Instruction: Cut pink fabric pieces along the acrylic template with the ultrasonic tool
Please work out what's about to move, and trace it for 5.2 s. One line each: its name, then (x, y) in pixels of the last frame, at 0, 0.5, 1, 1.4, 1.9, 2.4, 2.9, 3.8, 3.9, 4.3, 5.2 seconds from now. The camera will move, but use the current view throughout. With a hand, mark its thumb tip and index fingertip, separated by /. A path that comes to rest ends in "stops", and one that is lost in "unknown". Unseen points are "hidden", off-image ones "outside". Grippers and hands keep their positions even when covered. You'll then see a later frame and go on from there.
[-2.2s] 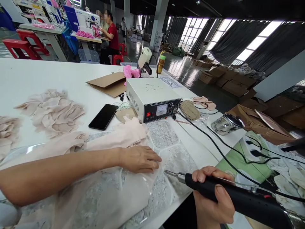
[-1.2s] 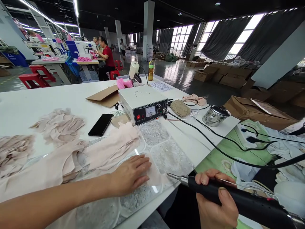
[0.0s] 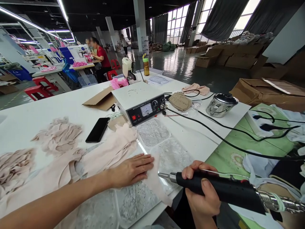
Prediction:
black ultrasonic cutting tool: (222, 190) (211, 175) (203, 168) (202, 167) (201, 167) (204, 166) (206, 163) (204, 161) stops
left hand: (146, 177)/(155, 167) (146, 175)/(157, 164) (146, 166)/(159, 161) (146, 165)/(157, 162) stops
right hand: (204, 178)/(201, 170) (197, 165)/(195, 159) (190, 160)/(187, 154) (191, 160)/(188, 154) (190, 160)/(186, 156) (194, 159)/(190, 154) (196, 157)/(195, 151) (192, 156)/(192, 150) stops

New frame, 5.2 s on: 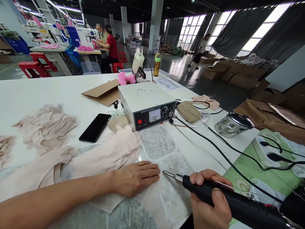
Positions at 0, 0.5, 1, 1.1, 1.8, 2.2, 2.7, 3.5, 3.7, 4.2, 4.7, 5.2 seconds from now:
black ultrasonic cutting tool: (232, 202) (230, 200) (230, 199) (229, 199) (227, 198) (246, 219) (250, 227) (236, 202) (235, 201) (234, 200) (234, 200) (242, 213)
left hand: (149, 185)/(160, 179) (149, 185)/(161, 180) (149, 185)/(161, 180) (149, 185)/(161, 180) (149, 184)/(162, 181) (150, 184)/(163, 179) (153, 198)/(164, 184) (153, 197)/(163, 184) (153, 199)/(163, 186) (153, 191)/(163, 184) (152, 195)/(163, 188) (152, 196)/(161, 188)
right hand: (215, 189)/(214, 182) (212, 186)/(212, 181) (212, 186)/(211, 181) (211, 186)/(210, 182) (208, 182)/(208, 178) (223, 198)/(219, 192) (227, 209)/(219, 199) (213, 184)/(213, 178) (212, 182)/(213, 177) (211, 182)/(212, 177) (211, 181)/(211, 176) (219, 193)/(218, 186)

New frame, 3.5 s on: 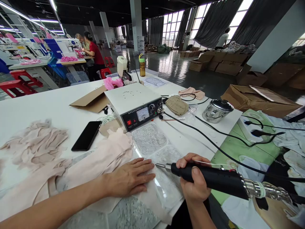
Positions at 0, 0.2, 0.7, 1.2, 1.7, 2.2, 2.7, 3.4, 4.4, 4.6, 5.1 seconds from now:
black ultrasonic cutting tool: (212, 177) (211, 177) (211, 176) (210, 176) (216, 185) (214, 185) (209, 178) (215, 184) stops
left hand: (147, 190)/(156, 177) (147, 192)/(156, 178) (147, 185)/(156, 177) (146, 189)/(156, 181) (146, 190)/(155, 181) (146, 190)/(155, 182) stops
right hand: (194, 167)/(194, 161) (193, 165)/(194, 161) (193, 165)/(193, 161) (193, 165)/(192, 160) (198, 173)/(198, 167) (196, 173)/(195, 168) (192, 167)/(192, 162) (197, 173)/(196, 168) (194, 170)/(194, 164) (195, 172)/(194, 166) (196, 172)/(196, 168)

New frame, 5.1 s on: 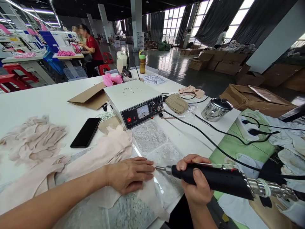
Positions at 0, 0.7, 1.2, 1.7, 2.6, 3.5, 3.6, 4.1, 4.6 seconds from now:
black ultrasonic cutting tool: (214, 179) (216, 185) (224, 196) (226, 205) (230, 205) (231, 214) (230, 215) (231, 221) (233, 225)
pale pink fabric piece: (131, 185) (131, 185) (131, 185) (131, 184) (131, 183) (125, 197) stops
left hand: (143, 188)/(155, 180) (143, 188)/(155, 179) (142, 190)/(155, 182) (141, 196)/(153, 187) (140, 191)/(151, 183) (141, 212)/(152, 202) (142, 214)/(153, 203) (142, 218)/(150, 205) (144, 228)/(153, 211)
right hand: (196, 169)/(196, 165) (198, 175)/(196, 169) (204, 183)/(201, 178) (206, 191)/(201, 185) (209, 190)/(205, 184) (209, 199)/(205, 191) (208, 200)/(203, 191) (209, 206)/(204, 196) (211, 209)/(205, 199)

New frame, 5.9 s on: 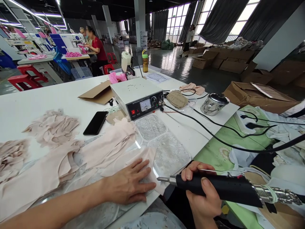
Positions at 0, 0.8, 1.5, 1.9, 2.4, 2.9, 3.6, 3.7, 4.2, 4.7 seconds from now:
black ultrasonic cutting tool: (220, 187) (220, 193) (222, 193) (218, 190) (218, 188) (219, 189) (211, 185) (211, 185) (207, 181) (204, 177)
right hand: (204, 177)/(200, 169) (202, 183)/(199, 177) (203, 182)/(199, 177) (198, 179)/(196, 174) (200, 178)/(198, 173) (201, 177)/(198, 172) (195, 176)/(192, 170) (193, 174)/(191, 172) (190, 171)/(189, 167) (187, 166)/(187, 162)

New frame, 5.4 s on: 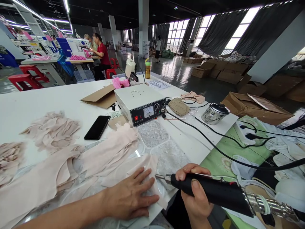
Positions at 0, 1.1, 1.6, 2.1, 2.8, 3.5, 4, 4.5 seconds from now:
black ultrasonic cutting tool: (213, 191) (175, 179) stops
pale pink fabric piece: (132, 181) (133, 180) (134, 183) outside outside (3, 213) outside outside
pale pink fabric piece: hidden (111, 154) (111, 154) (111, 154) (111, 154) (111, 154) (111, 155) (104, 157)
left hand: (148, 215)/(159, 199) (135, 182)/(141, 182) (134, 186)/(134, 188) outside outside outside (102, 167)/(100, 166) (95, 160)/(96, 165)
right hand: (195, 178)/(194, 174) (182, 193)/(184, 184) unknown

